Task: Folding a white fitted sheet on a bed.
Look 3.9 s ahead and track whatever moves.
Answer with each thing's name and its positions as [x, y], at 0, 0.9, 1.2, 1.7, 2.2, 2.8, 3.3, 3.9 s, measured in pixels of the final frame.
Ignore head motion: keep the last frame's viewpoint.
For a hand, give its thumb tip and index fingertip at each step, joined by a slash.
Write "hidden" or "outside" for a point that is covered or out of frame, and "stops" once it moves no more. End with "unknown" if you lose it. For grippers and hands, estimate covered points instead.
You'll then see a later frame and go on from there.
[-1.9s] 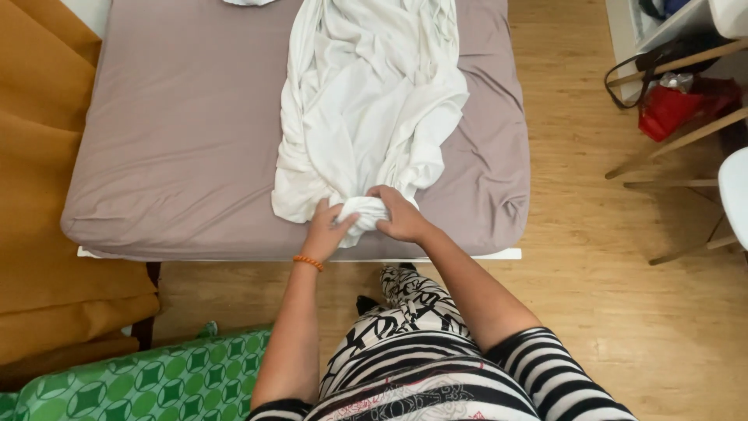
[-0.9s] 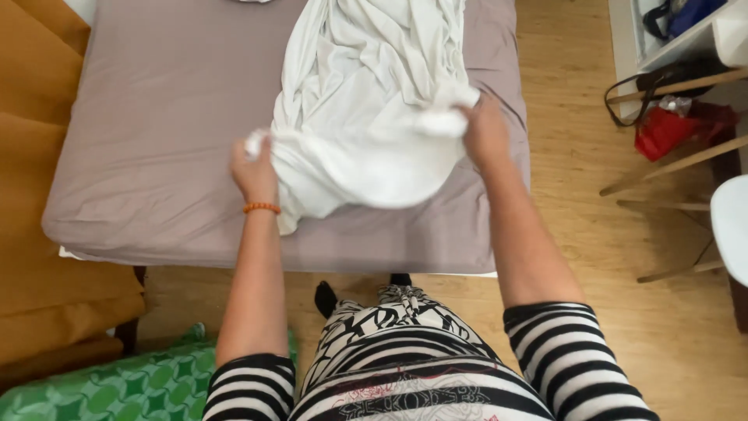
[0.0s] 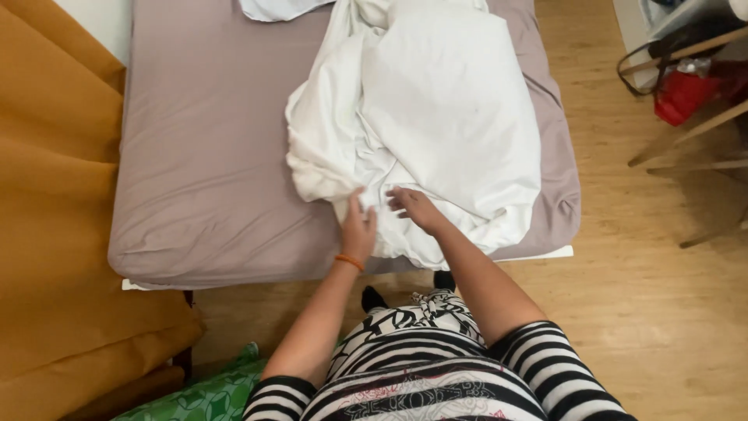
white fitted sheet: [415, 123] [439, 103] [443, 95] [422, 97] [366, 97] [373, 98] [387, 89] [383, 92]
left hand: [372, 209]/[363, 190] [382, 182]/[367, 172] [359, 148]/[357, 139] [281, 134]/[284, 124] [209, 144]/[145, 120] [296, 156]/[296, 152] [303, 157]/[284, 145] [351, 141]/[347, 139]
right hand: [395, 192]/[390, 195] [446, 191]/[434, 193] [475, 188]/[467, 180] [400, 184]/[400, 178] [290, 193]/[285, 170] [344, 204]/[340, 178] [428, 213]/[425, 195] [428, 210]/[435, 194]

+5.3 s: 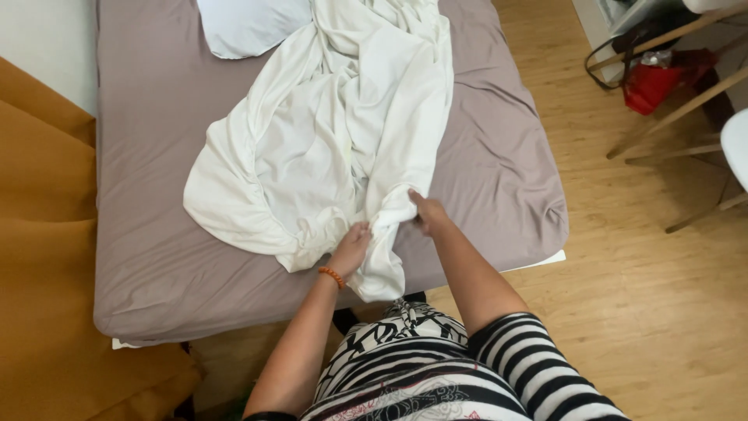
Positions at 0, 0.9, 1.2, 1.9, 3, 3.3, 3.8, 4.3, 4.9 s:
white fitted sheet: [339, 140] [349, 137] [405, 127] [388, 144] [386, 140] [373, 137] [354, 145] [344, 144] [358, 131]
left hand: [372, 231]/[377, 229] [430, 244]/[406, 220] [484, 230]/[465, 198] [478, 201]/[476, 194] [464, 207]/[457, 192] [413, 222]/[403, 206] [328, 223]/[330, 215] [307, 224]/[303, 216] [299, 228]/[296, 225]
right hand: [410, 190]/[408, 201] [456, 189]/[456, 175] [625, 87]/[658, 47] [486, 198]/[472, 201] [467, 202]/[466, 180] [520, 174]/[530, 169] [485, 191]/[490, 194] [490, 213]/[491, 217] [461, 248]/[452, 255]

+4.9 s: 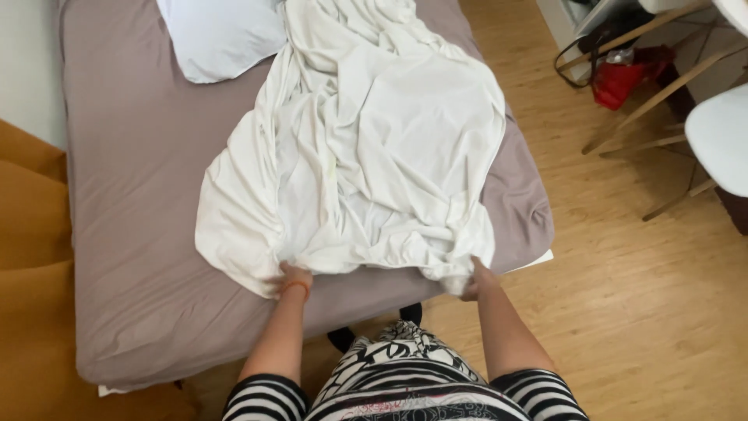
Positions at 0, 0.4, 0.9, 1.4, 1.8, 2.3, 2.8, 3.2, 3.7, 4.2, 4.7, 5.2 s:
white fitted sheet: [356, 146] [381, 98] [355, 165] [331, 153] [350, 152] [369, 152] [370, 153] [344, 171] [327, 165] [325, 159] [344, 154] [336, 138]
left hand: [306, 250]/[302, 247] [227, 104]/[224, 77] [254, 290]/[248, 286] [319, 271]/[334, 247] [350, 271]/[333, 250] [350, 232]/[351, 238] [305, 220]/[266, 214] [192, 224]/[176, 218] [281, 232]/[285, 222] [337, 244]/[328, 241] [292, 219]/[293, 201] [308, 233]/[315, 209]
right hand: [467, 255]/[458, 262] [550, 114]/[579, 96] [429, 282]/[433, 261] [324, 272]/[331, 247] [360, 254]/[357, 252] [384, 248]/[379, 260] [370, 245]/[362, 239] [411, 228]/[401, 203] [363, 245]/[358, 226] [337, 253]/[326, 231] [370, 235]/[360, 227] [324, 250]/[319, 241]

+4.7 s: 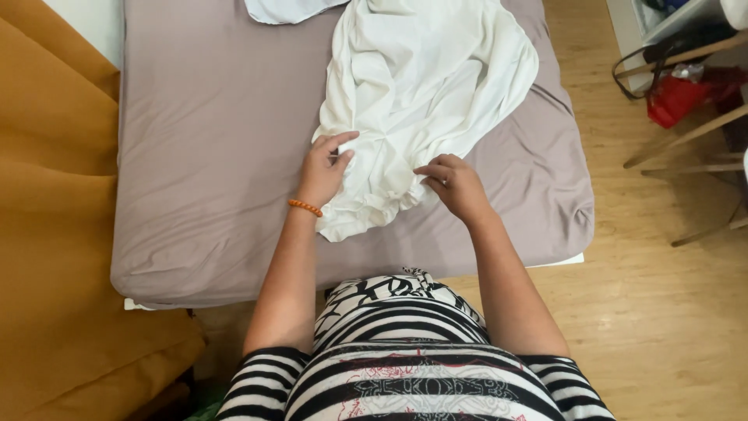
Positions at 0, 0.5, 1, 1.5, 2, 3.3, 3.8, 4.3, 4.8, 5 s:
white fitted sheet: [418, 94] [418, 73] [418, 76] [409, 74] [414, 78] [399, 76] [394, 82] [385, 85] [369, 91] [312, 43]
left hand: [353, 153]/[357, 134] [368, 168]/[381, 143] [364, 150]/[384, 131] [348, 129]/[340, 96] [369, 173]/[360, 158] [329, 191]/[319, 160] [316, 217]/[302, 195] [323, 248]/[300, 224] [236, 125]/[234, 123] [182, 68]/[168, 53]
right hand: [426, 183]/[419, 172] [380, 188]/[378, 177] [374, 171]/[375, 159] [374, 153]/[375, 139] [407, 126]/[407, 116] [331, 192]/[324, 171] [379, 176]/[368, 166] [359, 160]/[352, 154] [428, 51]/[429, 37] [429, 50]/[434, 37]

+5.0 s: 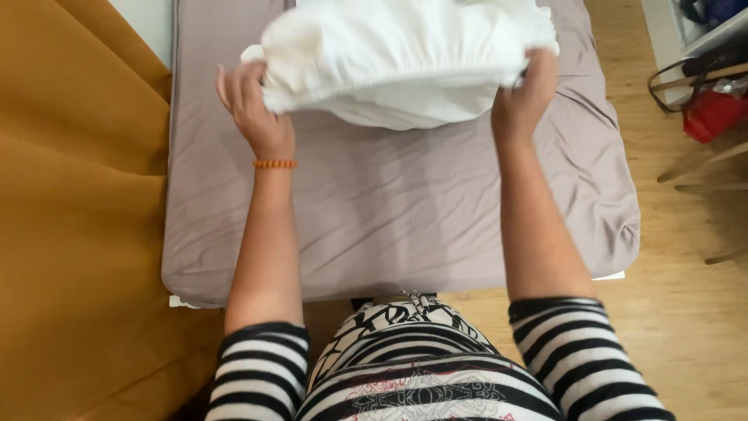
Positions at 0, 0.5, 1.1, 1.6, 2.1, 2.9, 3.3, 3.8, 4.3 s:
white fitted sheet: [403, 58] [414, 148] [388, 123] [396, 125] [416, 115] [412, 106] [414, 96] [412, 106] [420, 110]
left hand: [275, 80]/[266, 65] [297, 249]/[298, 240] [264, 219]/[253, 209] [376, 219]/[380, 197] [396, 210]/[386, 194] [401, 226]/[410, 212] [389, 211]/[393, 191] [338, 197]/[340, 179] [301, 179]/[298, 178]
right hand: [514, 68]/[524, 56] [431, 242]/[435, 230] [384, 214]/[383, 202] [381, 219]/[383, 209] [419, 200]/[402, 178] [426, 135]/[408, 127] [425, 132]/[412, 125] [483, 141]/[474, 130] [488, 118]/[490, 117]

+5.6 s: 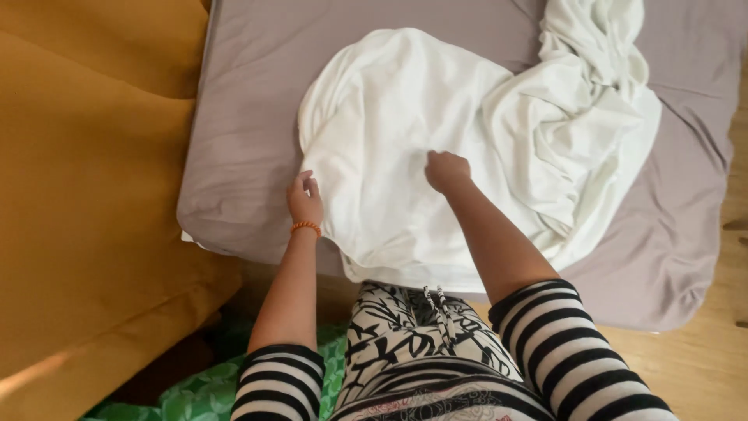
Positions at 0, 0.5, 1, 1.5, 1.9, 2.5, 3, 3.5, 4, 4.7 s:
white fitted sheet: [479, 158] [444, 131] [434, 124] [422, 98] [449, 122] [454, 139] [468, 141] [483, 148] [481, 136] [436, 157]
left hand: [315, 181]/[313, 175] [329, 189]/[306, 181] [300, 169]/[293, 163] [268, 129]/[233, 105] [390, 205]/[397, 177] [444, 228]/[455, 207] [517, 251]/[538, 220] [557, 267]/[548, 259] [501, 236]/[498, 218] [437, 282]/[443, 274]
right hand: [432, 165]/[433, 163] [322, 115]/[287, 94] [303, 77]/[296, 68] [282, 75]/[275, 45] [466, 217]/[458, 201] [556, 250]/[547, 231] [555, 274]/[549, 261] [572, 209]/[594, 205] [583, 142]/[578, 121] [516, 262]/[530, 260]

